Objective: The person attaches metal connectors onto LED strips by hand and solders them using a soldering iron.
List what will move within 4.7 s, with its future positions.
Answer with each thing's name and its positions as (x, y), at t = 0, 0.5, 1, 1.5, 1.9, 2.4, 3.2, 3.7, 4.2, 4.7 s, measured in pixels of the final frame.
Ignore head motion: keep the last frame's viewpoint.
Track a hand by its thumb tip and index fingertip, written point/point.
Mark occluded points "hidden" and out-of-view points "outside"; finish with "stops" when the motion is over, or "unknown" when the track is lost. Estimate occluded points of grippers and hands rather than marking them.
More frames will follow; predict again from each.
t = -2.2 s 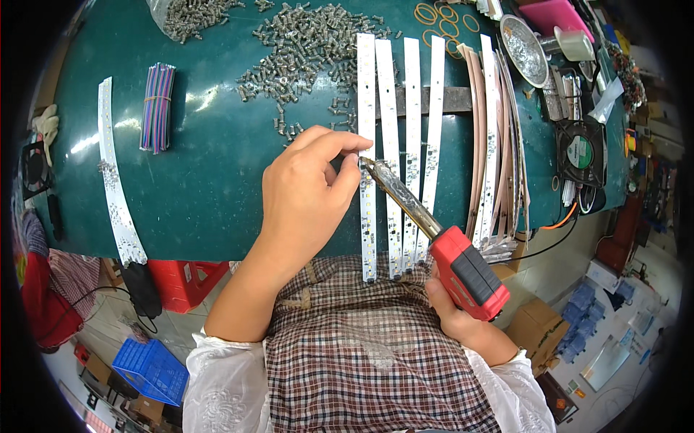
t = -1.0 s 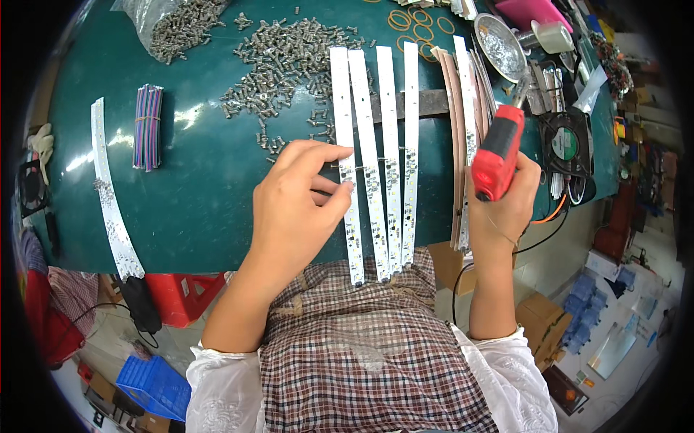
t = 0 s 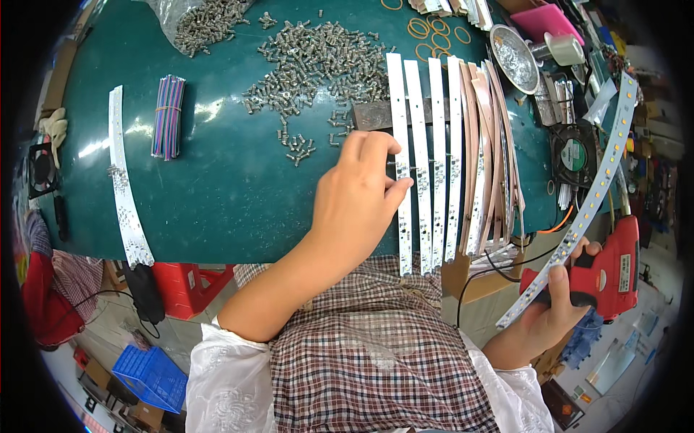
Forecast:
red soldering gun: (615, 260) (580, 258) (558, 227) (506, 200) (503, 200) (502, 205) (500, 258) (462, 264) (462, 264) (516, 264)
white LED strip: (591, 206) (531, 202) (491, 187) (418, 176) (421, 175) (417, 178) (384, 166) stops
small metal connector: hidden (331, 144) (322, 142) (407, 196) (409, 198) (407, 197) (373, 166) stops
left hand: (395, 178)/(393, 158) (331, 148)/(327, 143) (315, 142)/(307, 134) (395, 193)/(397, 182) (399, 193)/(396, 180) (401, 194)/(401, 176) (368, 169)/(367, 152) stops
right hand: (557, 263)/(595, 242) (502, 276)/(548, 248) (480, 256)/(522, 221) (430, 231)/(463, 203) (428, 231)/(462, 202) (420, 241)/(457, 203) (451, 286)/(463, 260) (430, 289)/(433, 270) (431, 287)/(435, 269) (472, 277)/(477, 278)

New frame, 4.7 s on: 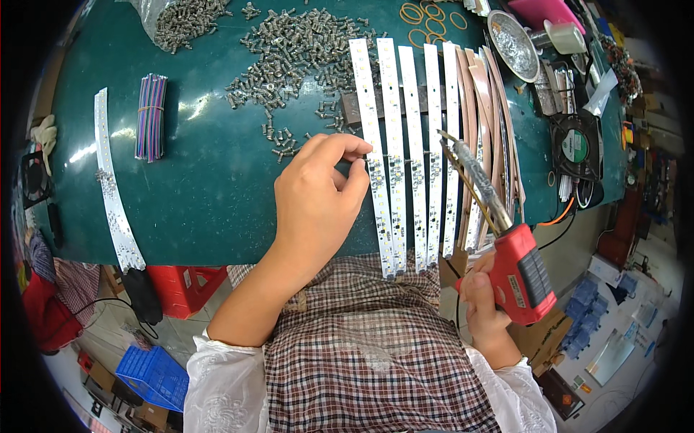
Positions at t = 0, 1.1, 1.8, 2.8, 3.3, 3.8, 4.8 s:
red soldering gun: (516, 260) (550, 157) (596, 237) (521, 196) (517, 196) (509, 203) (459, 253)
white LED strip: (396, 157) (416, 162) stops
white LED strip: (416, 159) (434, 160) (442, 162) stops
white LED strip: (375, 158) (391, 131) (395, 158) stops
white LED strip: hidden (507, 137) (549, 191) (430, 181) (427, 180) (402, 171) (371, 157)
small metal connector: (367, 158) hidden (385, 156) hidden hidden hidden hidden
small metal connector: hidden hidden hidden (422, 203) (417, 198) (398, 188) (364, 154)
left hand: (356, 163)/(361, 148) (427, 190)/(432, 153) (309, 138)/(309, 129) (415, 205)/(413, 195) (412, 199)/(408, 184) (394, 183)/(395, 174) (355, 155)/(359, 143)
right hand: (471, 274)/(476, 274) (511, 178)/(545, 163) (532, 248)/(568, 221) (444, 227)/(478, 193) (440, 228)/(474, 193) (433, 235)/(465, 202) (424, 283)/(428, 258)

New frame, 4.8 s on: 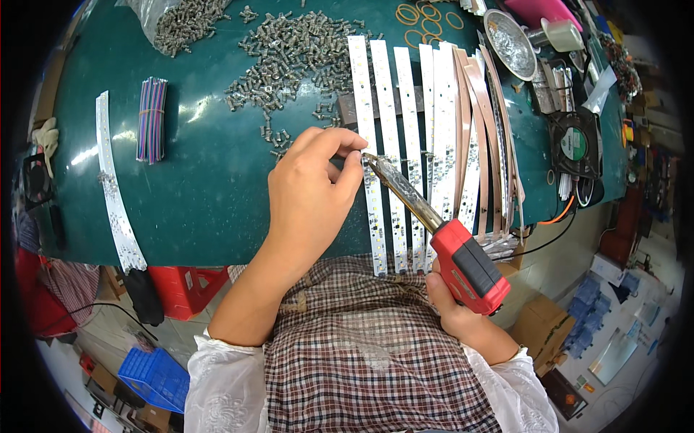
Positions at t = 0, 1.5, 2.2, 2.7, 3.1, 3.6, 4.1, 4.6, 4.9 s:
red soldering gun: (458, 252) (530, 120) (527, 116) (643, 246) (638, 253) (556, 187) (514, 170) (505, 171) (506, 173)
white LED strip: (391, 157) (391, 157) (411, 160) stops
white LED strip: (369, 157) (365, 155) (386, 121) (391, 156) stops
white LED strip: hidden hidden hidden (608, 211) (613, 229) (490, 177) (428, 173) stops
small metal connector: (361, 155) (355, 157) (369, 157) (380, 157) (380, 157) (380, 157) hidden hidden hidden
small metal connector: hidden hidden hidden hidden hidden (373, 170) (407, 194) stops
left hand: (352, 156)/(356, 143) (361, 174)/(359, 143) (419, 180)/(422, 143) (327, 126)/(325, 118) (310, 121)/(304, 114) (362, 170)/(361, 157) (396, 189)/(400, 180) (399, 188)/(393, 176) (398, 188)/(393, 174)
right hand: (424, 283)/(427, 258) (514, 142)/(541, 127) (516, 146)/(543, 126) (615, 218)/(632, 217) (600, 241)/(622, 231) (477, 224)/(509, 188) (430, 219)/(462, 180) (424, 220)/(451, 183) (425, 219)/(454, 182)

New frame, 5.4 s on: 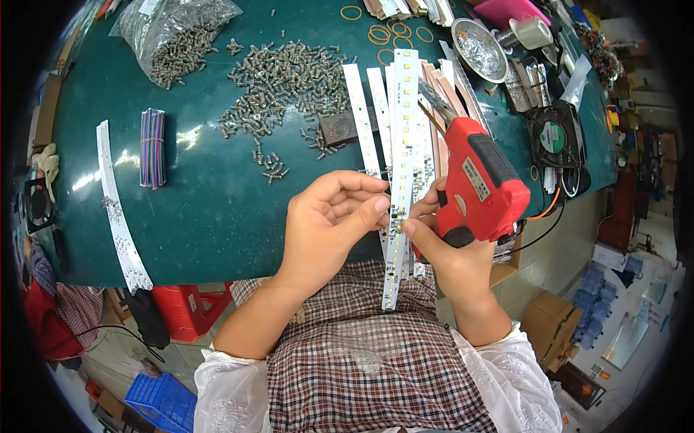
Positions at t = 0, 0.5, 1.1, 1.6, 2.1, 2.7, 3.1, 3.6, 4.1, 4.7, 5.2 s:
red soldering gun: (479, 173) (463, 183) (523, 244) (454, 263) (451, 261) (447, 258) (525, 251) (453, 256) (452, 254) (526, 140) (534, 162)
white LED strip: (402, 180) (389, 182) (351, 170) (349, 171) (347, 169) (347, 169) (347, 170) (347, 169) (347, 168) (355, 170) (354, 170)
small metal connector: (388, 200) (381, 200) (347, 171) stops
left hand: (381, 202)/(380, 184) (375, 200)/(372, 182) (340, 171)/(336, 157) (339, 175)/(343, 161) stops
right hand: (406, 225)/(433, 186) (395, 226)/(415, 192) (455, 269)/(475, 240) (423, 289)/(425, 268) unknown

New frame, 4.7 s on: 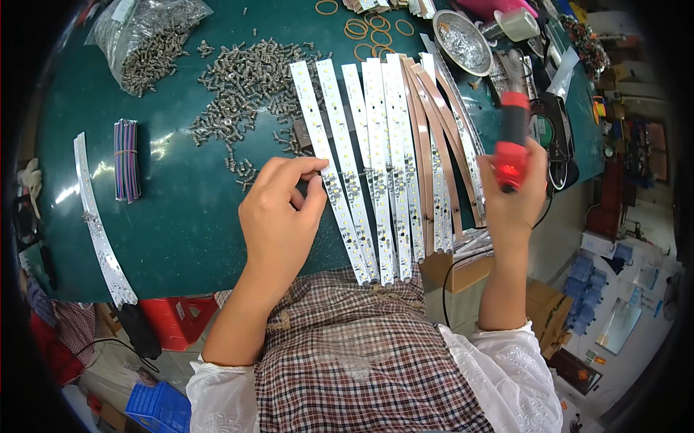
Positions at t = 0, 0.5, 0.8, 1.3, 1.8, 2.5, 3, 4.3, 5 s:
red soldering gun: (513, 135) (521, 157) (505, 160) (484, 133) (487, 132) (623, 235) (584, 227) (457, 177) (450, 190)
white LED strip: (330, 175) (330, 175) (330, 174) (328, 175) (349, 179) (345, 171) stops
white LED strip: hidden hidden (448, 146) (454, 146) (445, 151) (586, 198) (542, 187) (373, 194) (343, 183)
small metal connector: (320, 174) (320, 174) (321, 173) (319, 176) (338, 180) (340, 174) (340, 174) hidden hidden
small metal connector: hidden hidden hidden hidden hidden hidden hidden (365, 213) (337, 194)
right hand: (486, 160)/(516, 142) (493, 173)/(520, 156) (472, 175)/(501, 163) (455, 156)/(487, 139) (461, 158)/(493, 138) (572, 212)/(599, 203) (511, 244)/(549, 208) (382, 229)/(406, 195) (379, 233)/(399, 204)

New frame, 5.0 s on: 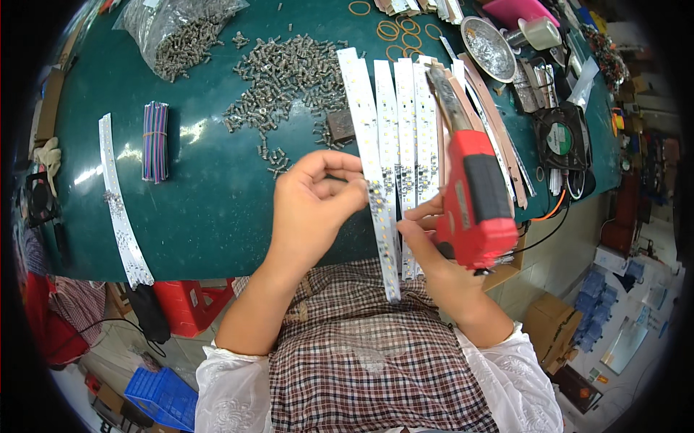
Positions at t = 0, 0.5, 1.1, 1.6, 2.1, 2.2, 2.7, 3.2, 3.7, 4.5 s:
red soldering gun: (475, 189) (496, 257) (448, 255) (446, 253) (444, 256) (458, 261) (518, 178) (516, 147) (526, 166) (512, 174)
white LED strip: (407, 168) (407, 168) (407, 168) (407, 168) (407, 168) (407, 168) (407, 168) (407, 168) (407, 168) (425, 176)
white LED strip: (423, 167) (423, 167) (423, 167) (423, 167) (423, 167) (423, 167) (423, 167) (423, 167) (423, 167) (439, 176)
white LED strip: (400, 168) (400, 168) (400, 168) (400, 168) (400, 168) (400, 168) (400, 168) (400, 168) (400, 168) (422, 177)
white LED strip: (377, 165) (377, 165) (377, 165) (377, 165) (377, 165) (377, 165) (377, 165) (377, 165) (377, 168) (406, 165)
white LED strip: (373, 176) (353, 164) (350, 164) (350, 164) (351, 165) (352, 164) (354, 165) (356, 166) (375, 161) (375, 161)
white LED strip: hidden hidden hidden hidden hidden hidden hidden (491, 139) (493, 161) (479, 164)
small metal connector: (367, 187) (347, 165) stops
left hand: (364, 183)/(363, 165) (343, 169)/(341, 152) (339, 168)/(341, 154) (340, 167)/(342, 153) (339, 168)/(342, 154) (340, 168)/(343, 153) (336, 169)/(339, 153) (336, 169)/(339, 154) (379, 209)/(368, 200) (424, 210)/(402, 182)
right hand: (405, 227)/(426, 200) (443, 285)/(453, 259) (419, 282)/(420, 266) (418, 282)/(417, 265) (417, 283)/(419, 266) (424, 286)/(427, 269) (487, 191)/(514, 179) (497, 172)/(519, 154) (502, 180)/(522, 171) (483, 191)/(508, 176)

